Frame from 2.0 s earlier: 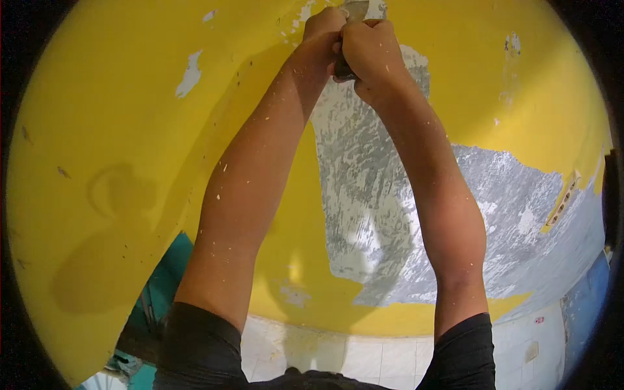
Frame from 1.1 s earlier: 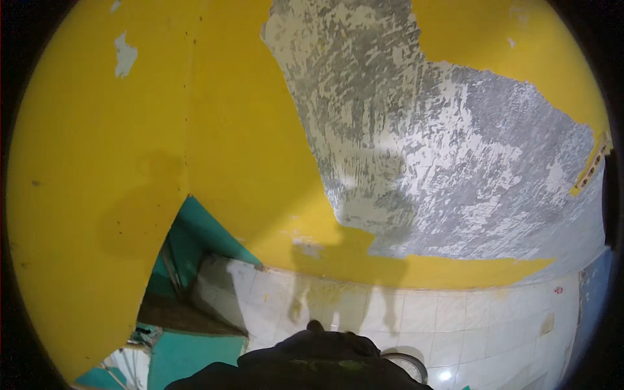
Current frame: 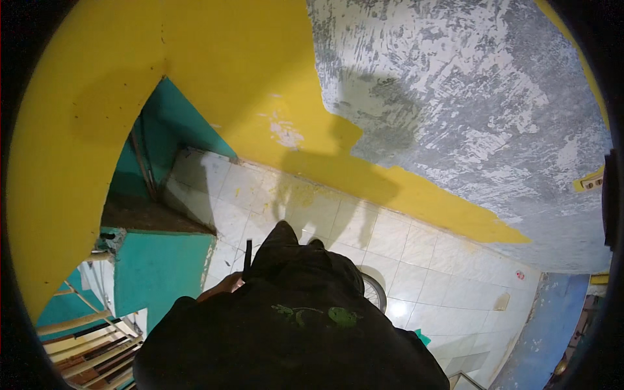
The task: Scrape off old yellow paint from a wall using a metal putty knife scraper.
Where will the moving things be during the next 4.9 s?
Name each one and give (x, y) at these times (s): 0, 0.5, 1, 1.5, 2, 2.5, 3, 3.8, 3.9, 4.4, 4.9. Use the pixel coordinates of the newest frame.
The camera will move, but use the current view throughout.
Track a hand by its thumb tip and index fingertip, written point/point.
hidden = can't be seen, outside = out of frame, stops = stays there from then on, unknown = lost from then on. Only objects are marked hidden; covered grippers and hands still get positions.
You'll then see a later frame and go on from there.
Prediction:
metal putty knife with black handle: (357, 225) (358, 238) (363, 268) (361, 268) (360, 259) (362, 255) (364, 255) (365, 252) (365, 256) hidden hidden
left hand: (250, 269)/(249, 271) (271, 229)/(270, 235) (271, 247)/(275, 257) (283, 242)/(279, 250) (274, 252)/(277, 261) (267, 260)/(276, 266) (272, 263)/(276, 262) (218, 164)/(232, 168) (227, 160)/(241, 164) outside/(427, 363) (215, 298)/(341, 313)
right hand: (366, 312)/(369, 313) (357, 245)/(358, 243) (356, 273)/(360, 274) (360, 281)/(363, 283) (356, 260)/(358, 262) (359, 261)/(361, 262) (360, 263)/(361, 264) (360, 257)/(361, 258) (361, 259)/(361, 260) (359, 265)/(358, 267) (332, 287)/(331, 288)

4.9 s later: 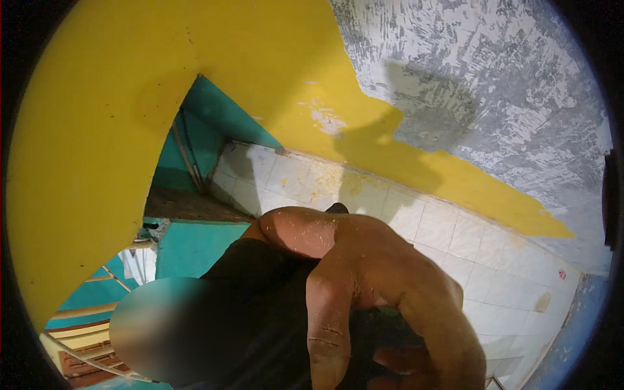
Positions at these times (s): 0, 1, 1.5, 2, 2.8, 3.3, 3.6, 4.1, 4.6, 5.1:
metal putty knife with black handle: hidden hidden (358, 80) (343, 47) (340, 40) (331, 10) (337, 29) (336, 29) (333, 28) (331, 30)
left hand: (198, 252)/(341, 287) (374, 169)/(376, 169) (332, 65)/(344, 76) (334, 29)/(338, 46) (330, 16)/(333, 34) outside/(334, 2) (326, 6)/(330, 22) (331, 10)/(331, 27) (327, 3)/(339, 17) (325, 2)/(335, 16)
right hand: (375, 276)/(375, 277) (395, 250)/(396, 251) (358, 108)/(362, 91) (339, 70)/(346, 60) (333, 58)/(341, 54) (325, 31)/(335, 27) (326, 48)/(337, 44) (326, 46)/(337, 43) (321, 40)/(333, 38) (322, 40)/(332, 36)

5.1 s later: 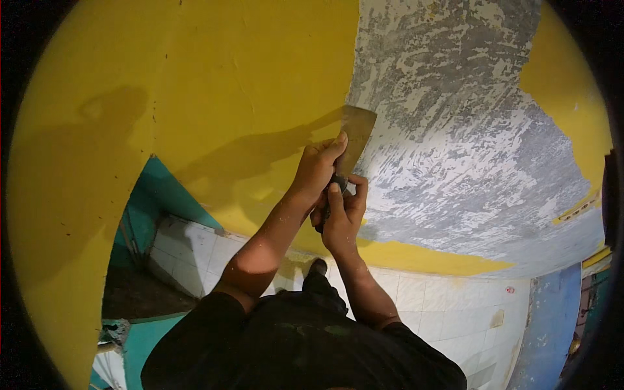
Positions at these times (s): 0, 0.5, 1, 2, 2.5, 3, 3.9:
metal putty knife with black handle: (344, 168) (349, 147) (354, 135) (352, 135) (358, 118) (359, 117) (362, 85)
left hand: (344, 130)/(348, 146) (348, 108)/(350, 134) (348, 96)/(354, 122) (351, 86)/(359, 105) (351, 69)/(359, 93) (354, 63)/(362, 75) (359, 33)/(364, 62)
right hand: (336, 181)/(344, 174) (339, 166)/(348, 160) (342, 151)/(350, 147) (346, 149)/(355, 146) (345, 137)/(355, 135) (349, 129)/(357, 128) (353, 103)/(365, 103)

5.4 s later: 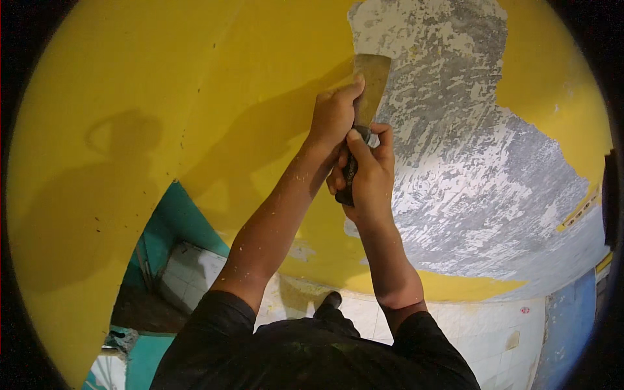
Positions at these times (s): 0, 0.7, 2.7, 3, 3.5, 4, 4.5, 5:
metal putty knife with black handle: (363, 124) (362, 109) (376, 71) (383, 66) (386, 77) (378, 62) (372, 58) (367, 71)
left hand: (359, 82)/(365, 96) (356, 67)/(364, 83) (365, 21)/(372, 42) (371, 17)/(378, 39) (379, 22)/(380, 41) (362, 12)/(369, 37) (355, 15)/(368, 35) (353, 20)/(358, 36)
right hand: (353, 136)/(363, 135) (354, 121)/(364, 121) (372, 77)/(378, 78) (376, 74)/(382, 76) (377, 80)/(386, 81) (369, 68)/(379, 68) (362, 70)/(373, 70) (355, 71)/(367, 73)

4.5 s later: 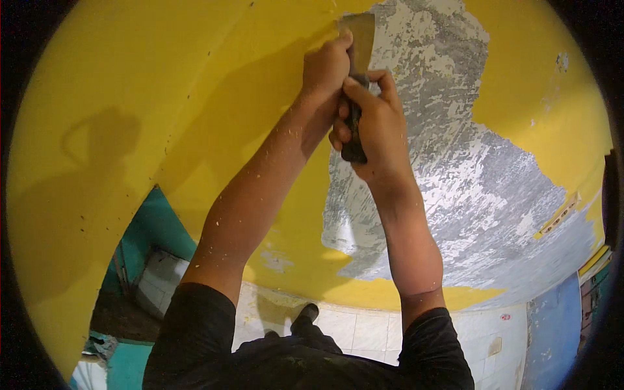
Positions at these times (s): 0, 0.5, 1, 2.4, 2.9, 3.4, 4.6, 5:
metal putty knife with black handle: (359, 76) (354, 88) (353, 69) (338, 334) (337, 233) (338, 223) (332, 235) (333, 232)
left hand: (347, 33)/(357, 53) (344, 38)/(347, 54) (349, 24)/(351, 45) (256, 311)/(249, 317) (333, 221)/(338, 235) (333, 209)/(334, 224) (332, 215)/(329, 234) (332, 209)/(328, 230)
right hand: (349, 87)/(359, 88) (343, 88)/(354, 90) (342, 72)/(353, 73) (336, 343)/(337, 346) (336, 243)/(323, 247) (337, 227)/(324, 237) (328, 242)/(319, 237) (326, 241)/(320, 235)

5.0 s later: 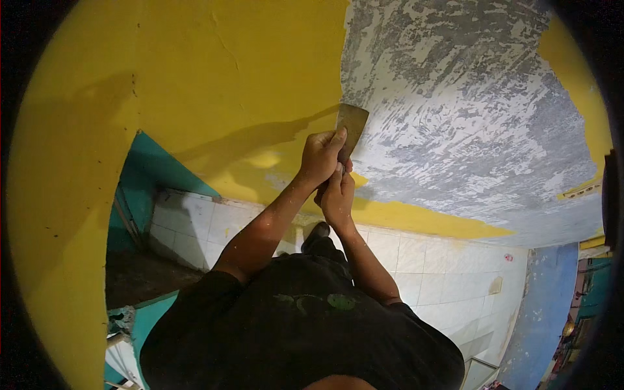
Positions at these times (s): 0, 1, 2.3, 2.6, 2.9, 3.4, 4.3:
metal putty knife with black handle: (345, 154) (340, 147) (349, 141) (346, 151) (348, 143) (358, 107) (346, 102)
left hand: (344, 126)/(339, 152) (339, 123)/(338, 146) (350, 114)/(346, 140) (347, 122)/(347, 147) (348, 111)/(344, 140) (356, 71)/(355, 103) (351, 56)/(354, 83)
right hand: (337, 165)/(329, 157) (336, 158)/(330, 150) (343, 152)/(330, 153) (342, 157)/(326, 162) (342, 149)/(329, 160) (340, 126)/(330, 126) (332, 108)/(329, 133)

